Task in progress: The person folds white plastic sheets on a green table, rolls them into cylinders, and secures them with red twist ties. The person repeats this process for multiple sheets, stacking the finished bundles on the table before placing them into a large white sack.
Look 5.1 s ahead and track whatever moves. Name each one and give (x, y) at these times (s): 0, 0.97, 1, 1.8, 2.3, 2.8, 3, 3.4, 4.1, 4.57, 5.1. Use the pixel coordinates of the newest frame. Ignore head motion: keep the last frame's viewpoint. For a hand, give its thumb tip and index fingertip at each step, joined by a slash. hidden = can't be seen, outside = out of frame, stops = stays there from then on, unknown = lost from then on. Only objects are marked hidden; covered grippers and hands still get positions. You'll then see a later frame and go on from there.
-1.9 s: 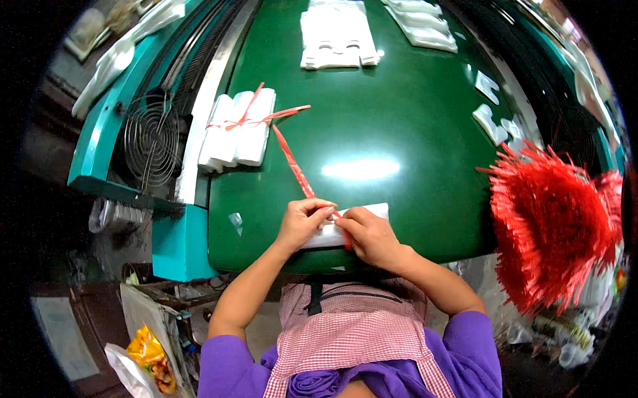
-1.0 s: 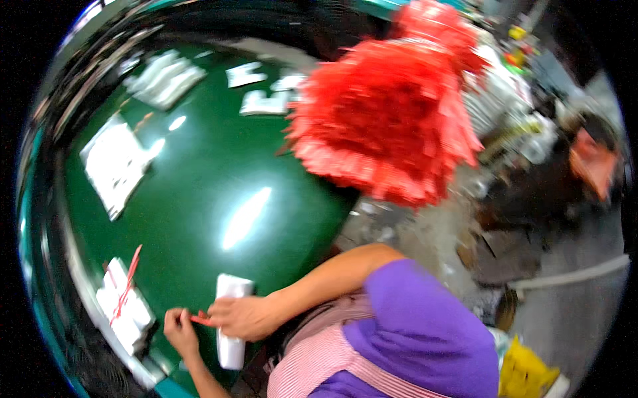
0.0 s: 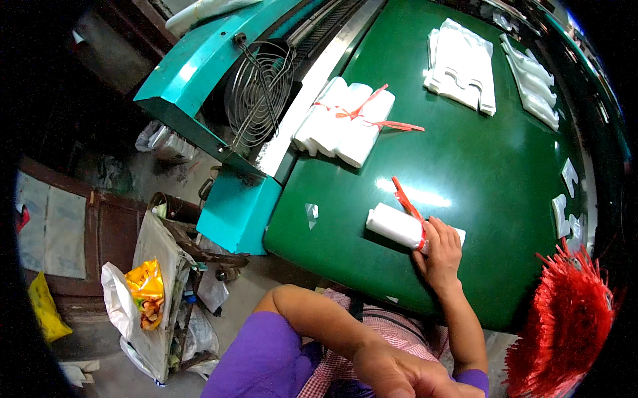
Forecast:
white plastic bag bundle: (414, 231) (385, 128) stops
white plastic bag bundle: (463, 66) (467, 64) (466, 65) (443, 196) (449, 171) (437, 229) (435, 229) (438, 234) (435, 225) (436, 229) (418, 269)
red tie strip: (419, 225) (396, 129) stops
white plastic handle offcut: (458, 89) (457, 97) (456, 98) (540, 223) (557, 157) stops
left hand: (368, 397)/outside (370, 171)/(377, 157) (370, 171)/(377, 156) (410, 234)/(424, 222) (427, 210)/(433, 200) (395, 289)/(407, 277) (356, 295)/(378, 281) (412, 259)/(411, 253) (409, 248)/(415, 240) (409, 251)/(419, 242) (391, 274)/(398, 270)
right hand: (420, 247)/(428, 222) (456, 102)/(462, 93) (457, 107)/(462, 98) (542, 252)/(536, 231) (448, 221)/(458, 201) (427, 321)/(435, 283) (435, 315)/(438, 285) (437, 293)/(436, 283) (419, 261)/(431, 230) (419, 306)/(430, 279) (430, 288)/(418, 273)

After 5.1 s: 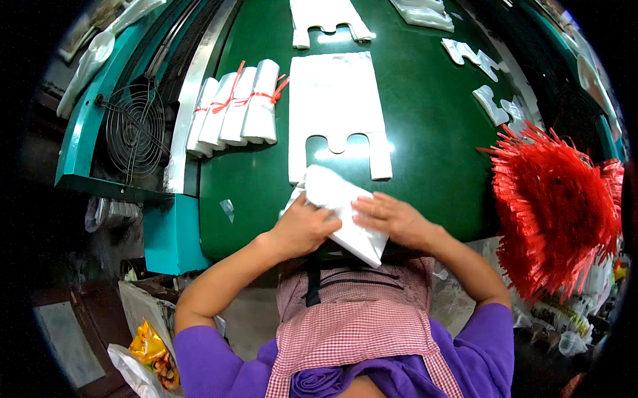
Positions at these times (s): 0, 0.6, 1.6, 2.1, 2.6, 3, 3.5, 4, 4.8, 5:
white plastic bag bundle: (339, 214) (343, 226) (316, 246) (317, 237) (334, 229) (342, 222) (333, 218) (333, 225) (256, 86) (256, 86)
white plastic bag bundle: (335, 101) (335, 101) (335, 101) (335, 101) (335, 101) (335, 101) (335, 101) (335, 101) (349, 143) (350, 165)
red tie strip: hidden hidden hidden (409, 140) (319, 192) (316, 198) (325, 243) (298, 205) (257, 80) (257, 80)
left hand: (327, 230)/(331, 224) (327, 255)/(340, 233) (309, 250)/(311, 236) (309, 241)/(318, 230) (334, 227)/(341, 208) (330, 210)/(332, 205) (338, 240)/(331, 235) (289, 185)/(287, 183) (297, 141)/(296, 119) (310, 251)/(319, 219)
right hand: (375, 227)/(354, 218) (366, 258)/(365, 226) (464, 140)/(460, 139) (364, 190)/(360, 188) (354, 242)/(348, 245) (344, 236)/(335, 227) (339, 219)/(326, 209) (336, 232)/(310, 203) (349, 205)/(350, 193) (374, 247)/(369, 214)

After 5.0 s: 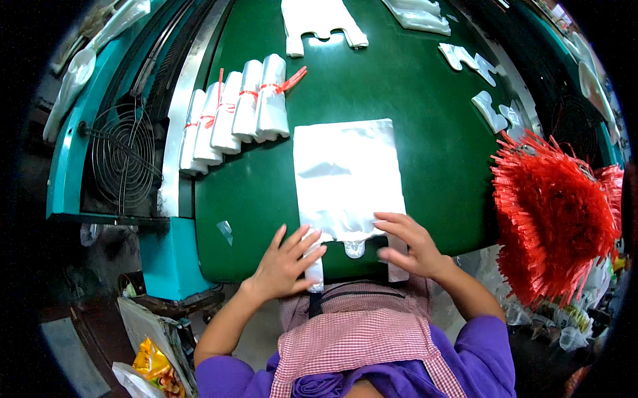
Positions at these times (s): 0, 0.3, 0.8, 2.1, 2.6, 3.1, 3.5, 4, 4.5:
white plastic bag bundle: (349, 183) (346, 186) (337, 186) (341, 238) (340, 223) (344, 229) (352, 241) (316, 251) (347, 229)
red tie strip: hidden hidden hidden hidden hidden hidden hidden (290, 158) (345, 208)
left hand: (311, 271)/(320, 239) (304, 274)/(310, 261) (333, 236)/(341, 220) (312, 263)/(331, 255) (323, 235)/(333, 226) (314, 224)/(310, 216) (345, 243)/(341, 224) (302, 254)/(307, 234) (347, 220)/(349, 199)
right hand: (377, 265)/(370, 233) (402, 264)/(388, 244) (355, 234)/(356, 228) (378, 226)/(368, 199) (380, 238)/(358, 225) (359, 219)/(365, 213) (491, 144)/(478, 140) (334, 265)/(328, 262) (358, 212)/(348, 216)

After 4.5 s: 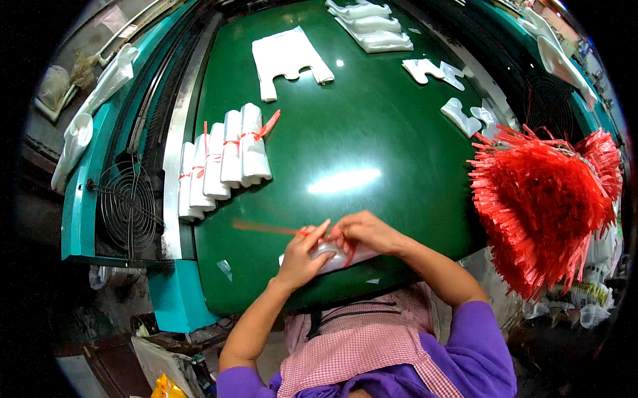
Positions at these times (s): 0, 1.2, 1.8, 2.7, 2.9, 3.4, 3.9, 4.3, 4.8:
white plastic bag bundle: (331, 255) (323, 255) (236, 134) (243, 139) stops
white plastic bag bundle: (286, 55) (286, 55) (286, 55) (337, 213) (335, 207) (329, 211) stops
red tie strip: (324, 237) (311, 245) (243, 129) stops
left hand: (331, 246)/(331, 227) (297, 229)/(294, 231) (278, 175)/(273, 160) (312, 254)/(314, 225) (309, 288)/(306, 252) (293, 303)/(296, 261) (318, 249)/(317, 244) (309, 267)/(310, 248) (271, 242)/(273, 247)
right hand: (339, 238)/(332, 243) (335, 268)/(335, 260) (282, 119)/(276, 105) (335, 225)/(324, 193) (331, 207)/(325, 173) (380, 283)/(372, 248) (370, 267)/(363, 261) (339, 257)/(341, 249) (340, 258)/(343, 251)

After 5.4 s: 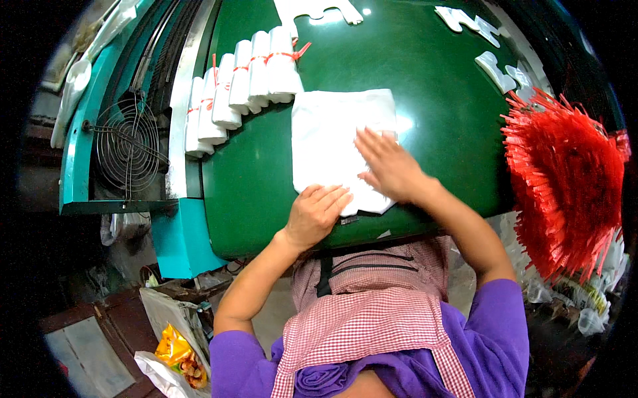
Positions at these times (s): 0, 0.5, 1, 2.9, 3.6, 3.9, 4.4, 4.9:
white plastic bag bundle: (344, 149) (340, 134) (351, 168) (321, 208) (336, 207) (342, 200) (351, 196) (336, 60)
red tie strip: hidden hidden hidden (416, 121) (340, 174) (334, 167) (334, 190) (343, 67)
left hand: (340, 206)/(349, 193) (338, 185)/(338, 167) (319, 200)/(332, 187) (309, 213)/(313, 195) (345, 198)/(349, 178) (343, 188)/(344, 189) (328, 190)/(325, 191) (281, 113)/(280, 98)
right hand: (361, 173)/(358, 144) (350, 192)/(348, 154) (390, 163)/(374, 146) (367, 176)/(361, 175) (365, 198)/(349, 194) (352, 226)/(349, 218) (349, 210)/(350, 204) (343, 85)/(342, 64)

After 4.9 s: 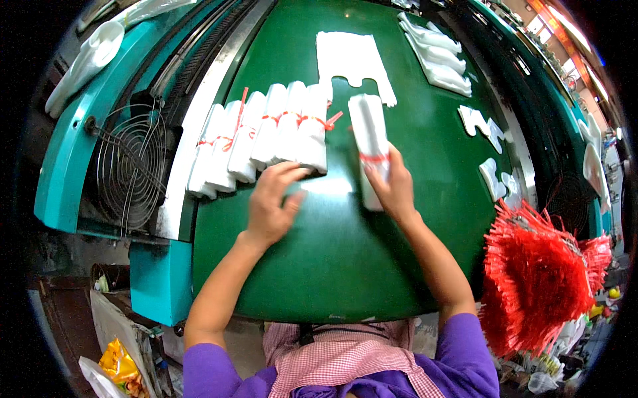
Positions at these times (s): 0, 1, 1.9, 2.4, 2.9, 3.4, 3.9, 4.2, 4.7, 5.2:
white plastic bag bundle: (371, 151) (326, 134) stops
white plastic bag bundle: (351, 60) (396, 211) (396, 224) (397, 232) (396, 255) (398, 249) (387, 250) (391, 239) (388, 283) (386, 279)
red tie strip: (372, 158) (336, 129) stops
left hand: (305, 191)/(307, 174) (330, 208)/(335, 189) (391, 338)/(393, 335) (321, 319)/(341, 291) (324, 306)/(332, 304) (368, 279)/(372, 271) (377, 274)/(375, 267) (377, 277)/(382, 260) (353, 288)/(362, 285) (373, 268)/(384, 262)
right hand: (365, 174)/(370, 152) (391, 236)/(386, 221) (379, 237)/(375, 218) (376, 255)/(373, 233) (402, 327)/(398, 304) (390, 281)/(390, 274) (390, 274)/(393, 247) (379, 284)/(389, 252) (416, 273)/(403, 251) (399, 286)/(393, 262)

